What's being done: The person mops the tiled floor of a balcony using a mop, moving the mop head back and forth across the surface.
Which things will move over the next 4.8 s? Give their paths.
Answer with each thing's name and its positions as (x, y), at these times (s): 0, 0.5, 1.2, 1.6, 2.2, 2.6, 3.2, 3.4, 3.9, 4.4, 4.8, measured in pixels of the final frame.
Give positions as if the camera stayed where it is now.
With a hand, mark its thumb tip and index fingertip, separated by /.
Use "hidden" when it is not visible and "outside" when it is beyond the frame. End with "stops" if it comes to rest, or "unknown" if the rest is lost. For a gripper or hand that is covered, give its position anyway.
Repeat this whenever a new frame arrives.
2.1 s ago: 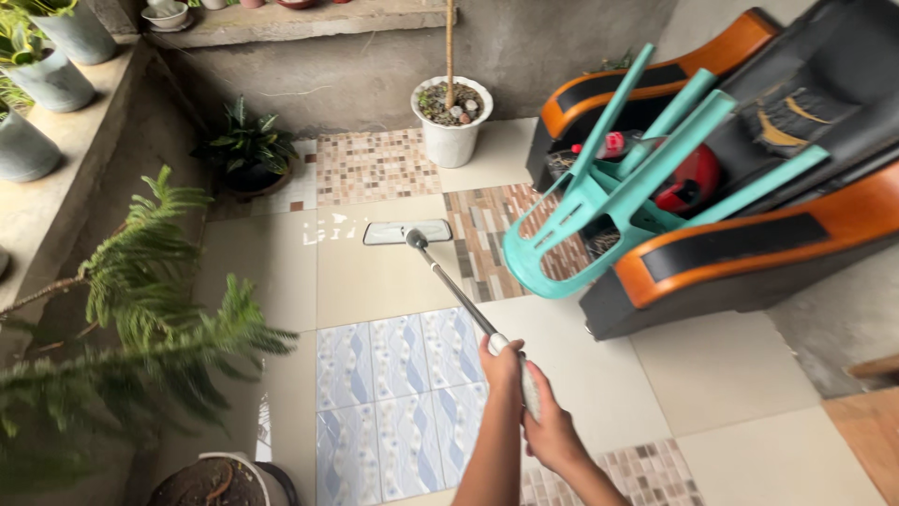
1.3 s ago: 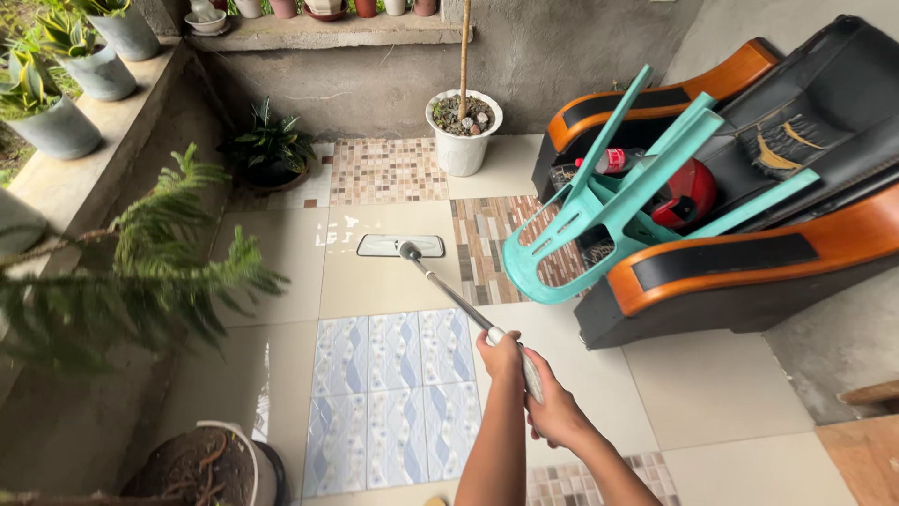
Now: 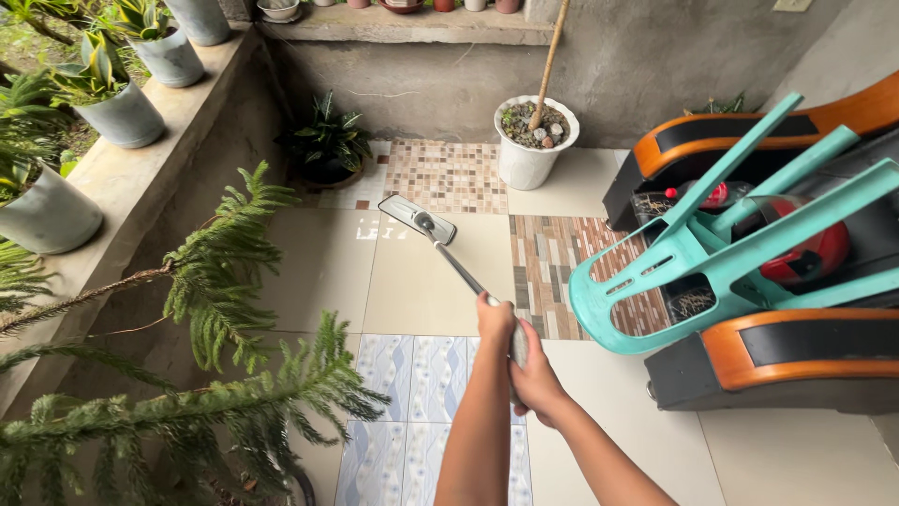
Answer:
flat mop with grey and white handle: (464, 273) (453, 300) (541, 489) (561, 497) (428, 375) (422, 378) outside outside (448, 437) (394, 410) (477, 481)
left hand: (507, 304)/(482, 292) (501, 327)/(473, 319) (612, 498)/(562, 479) outside/(597, 487) (488, 395)/(456, 380) (477, 395)/(448, 389) outside outside (530, 441)/(494, 434) (446, 416)/(409, 422) (543, 476)/(504, 491)
right hand: (505, 356)/(521, 321) (520, 408)/(520, 351) outside outside (491, 504)/(499, 449) (489, 502)/(500, 484) outside outside outside outside outside

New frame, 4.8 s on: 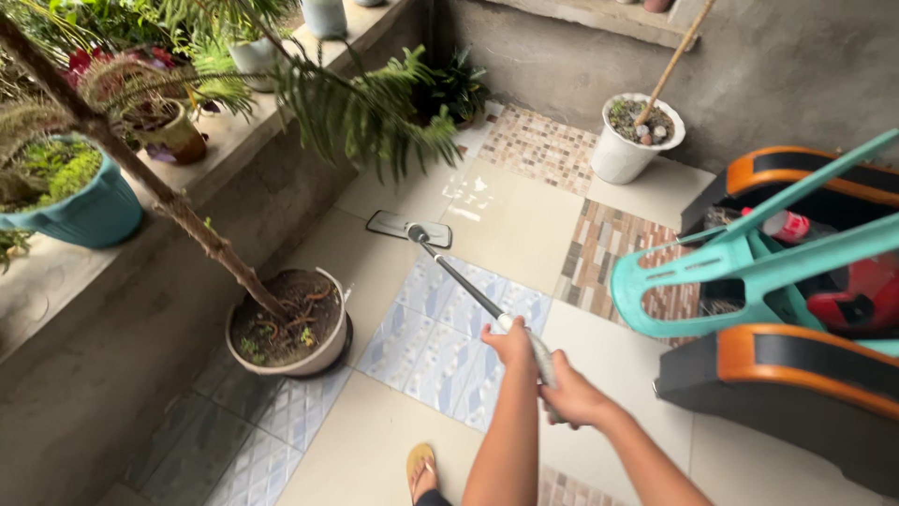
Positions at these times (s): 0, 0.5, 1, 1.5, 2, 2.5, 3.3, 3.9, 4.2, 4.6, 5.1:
flat mop with grey and white handle: (471, 288) (504, 323) (428, 262) (428, 291) (499, 366) (520, 372) (472, 279) (535, 382) (566, 413) (550, 350) (538, 272)
left hand: (520, 319)/(487, 325) (586, 345)/(556, 352) (483, 292)/(462, 294) (487, 332)/(453, 325) (578, 406)/(524, 391) (604, 426)/(553, 402) (521, 331)/(507, 326) (602, 451)/(568, 427) (639, 482)/(602, 459) (604, 414)/(578, 395) (570, 326)/(546, 306)
right hand: (538, 386)/(546, 372) (638, 432)/(644, 414) (496, 350)/(507, 336) (491, 387)/(508, 373) (592, 495)/(609, 469) outside/(637, 485) (513, 384)/(534, 371) outside outside (605, 470)/(596, 493) (560, 350)/(557, 373)

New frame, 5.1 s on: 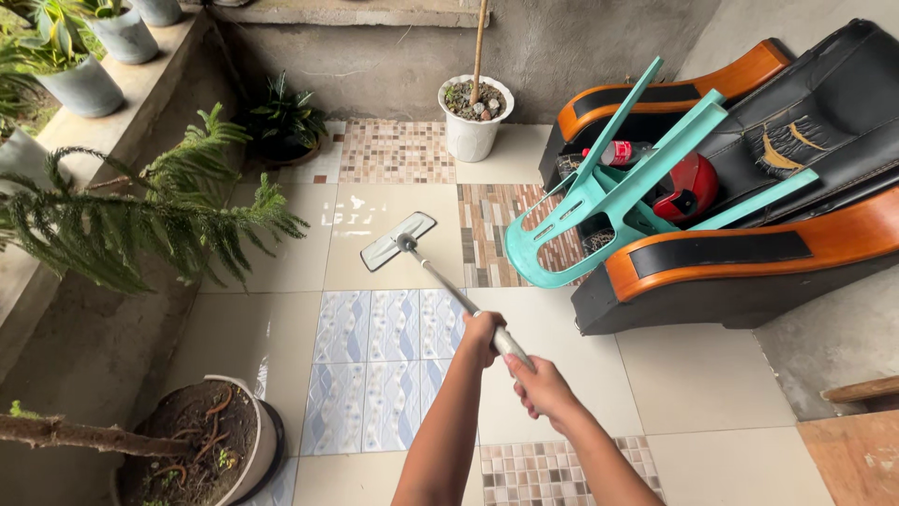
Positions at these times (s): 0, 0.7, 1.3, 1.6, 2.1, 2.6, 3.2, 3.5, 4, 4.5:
flat mop with grey and white handle: (452, 288) (507, 334) (494, 297) (457, 251) (467, 295) (510, 364) (454, 304) (435, 282) (463, 355) (507, 445)
left hand: (501, 322)/(471, 312) (572, 370)/(514, 354) (552, 329)/(515, 313) (497, 275)/(491, 277) (523, 335)/(500, 325) (595, 418)/(531, 388) (515, 346)/(473, 319) (479, 319)/(449, 292) (527, 401)/(489, 363) (598, 505)/(544, 442)
right hand: (507, 357)/(514, 378) (581, 415)/(588, 438) (550, 378)/(563, 386) (488, 312)/(507, 310) (513, 379)/(530, 368) (577, 461)/(597, 449) (490, 382)/(511, 373) (454, 351)/(476, 344) (502, 452)/(532, 442) outside

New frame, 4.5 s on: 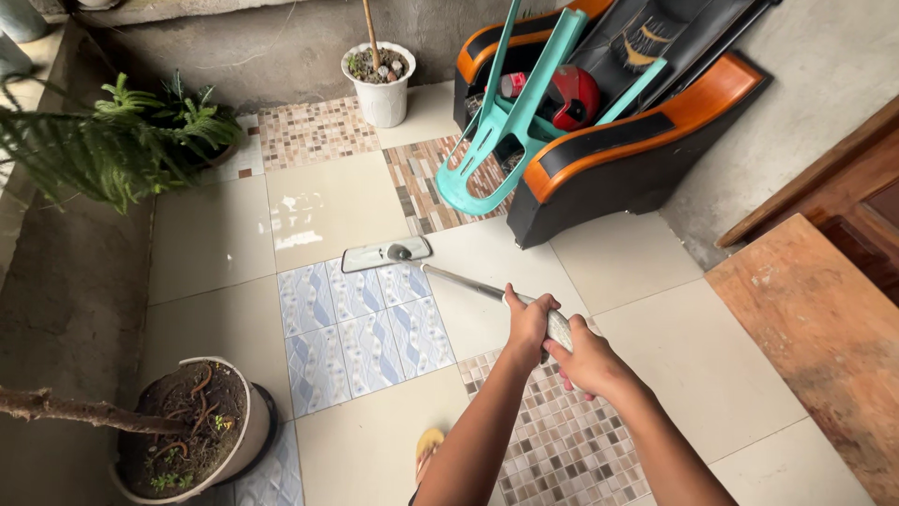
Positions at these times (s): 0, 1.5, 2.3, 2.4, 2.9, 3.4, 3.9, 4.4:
flat mop with grey and white handle: (475, 285) (465, 253) (429, 204) (421, 198) (449, 241) (511, 294) (475, 244) (452, 222)
left hand: (553, 304)/(506, 287) (535, 281)/(485, 270) (480, 235)/(444, 226) (470, 232)/(436, 221) (508, 280)/(466, 266) (593, 326)/(531, 313) (534, 293)/(492, 274) (496, 269)/(462, 251)
right hand: (549, 344)/(567, 334) (531, 316)/(548, 302) (474, 262)/(490, 250) (461, 256)/(477, 243) (497, 310)/(515, 299) (586, 370)/(605, 363) (518, 327)/(538, 319) (478, 295)/(498, 293)

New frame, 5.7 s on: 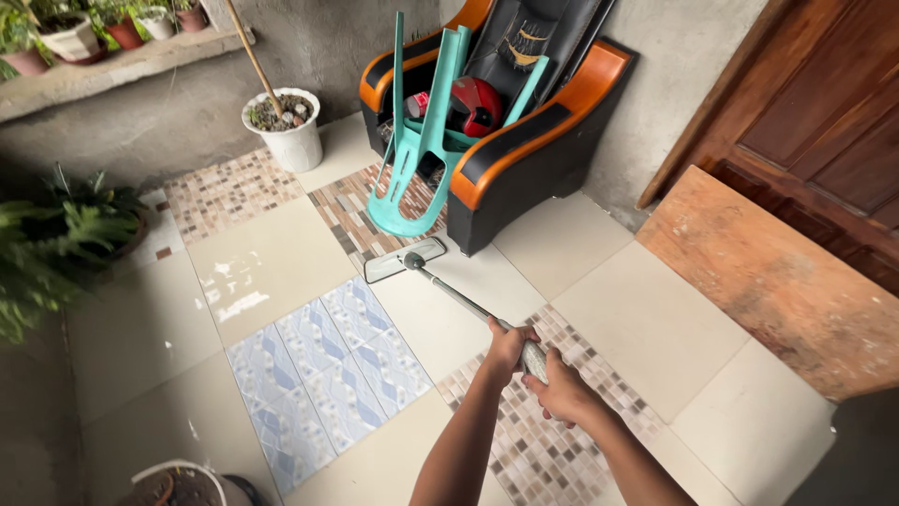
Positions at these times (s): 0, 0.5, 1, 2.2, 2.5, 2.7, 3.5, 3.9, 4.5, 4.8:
flat mop with grey and white handle: (465, 301) (441, 288) (499, 337) (434, 280) (446, 294) (475, 324) (426, 292) (386, 267) (423, 317) (448, 345)
left hand: (534, 336)/(485, 320) (499, 323)/(461, 309) (563, 356)/(515, 355) (488, 303)/(454, 300) (503, 313)/(466, 313) (531, 327)/(489, 334) (489, 305)/(456, 307) (439, 287)/(406, 288) (488, 316)/(451, 328) (526, 329)/(486, 344)
right hand: (526, 378)/(547, 357) (494, 365)/(512, 353) (584, 408)/(593, 393) (487, 337)/(504, 334) (510, 353)/(524, 344) (555, 375)/(561, 365) (503, 345)/(498, 317) (439, 317)/(441, 293) (505, 359)/(496, 327) (550, 383)/(538, 344)

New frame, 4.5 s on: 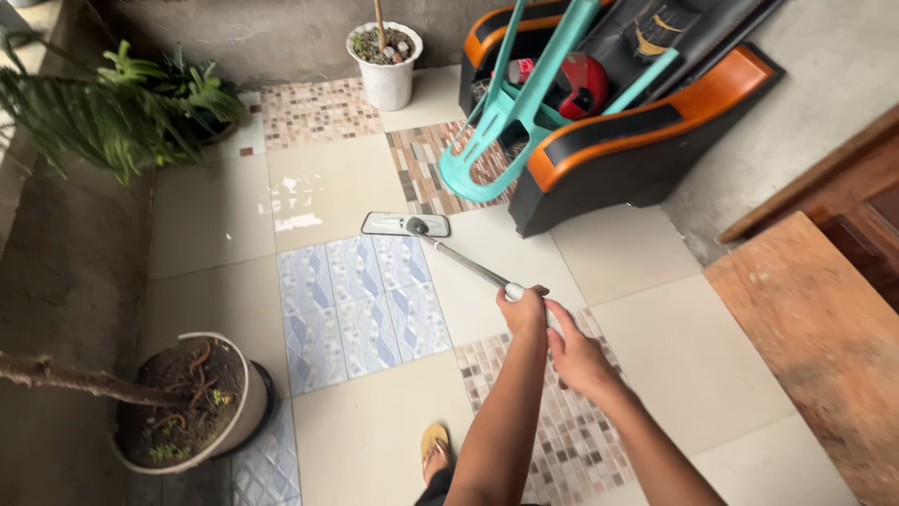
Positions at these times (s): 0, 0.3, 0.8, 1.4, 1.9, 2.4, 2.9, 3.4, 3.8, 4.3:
flat mop with grey and white handle: (479, 270) (497, 303) (436, 260) (423, 272) (476, 337) (438, 287) (369, 218) (390, 260) (428, 324) (389, 293)
left hand: (542, 290)/(500, 291) (578, 313)/(530, 316) (501, 286)/(466, 282) (483, 301)/(444, 302) (559, 347)/(512, 348) (521, 319)/(475, 312) (424, 244)/(392, 245) (447, 273)/(412, 286) (502, 327)/(466, 334) (466, 313)/(431, 312)
right hand: (549, 333)/(549, 301) (591, 369)/(588, 329) (491, 328)/(502, 296) (478, 344)/(486, 315) (579, 409)/(574, 365) (523, 363)/(532, 334) (418, 269)/(426, 247) (453, 310)/(454, 281) (527, 381)/(519, 340) (470, 355)/(478, 326)

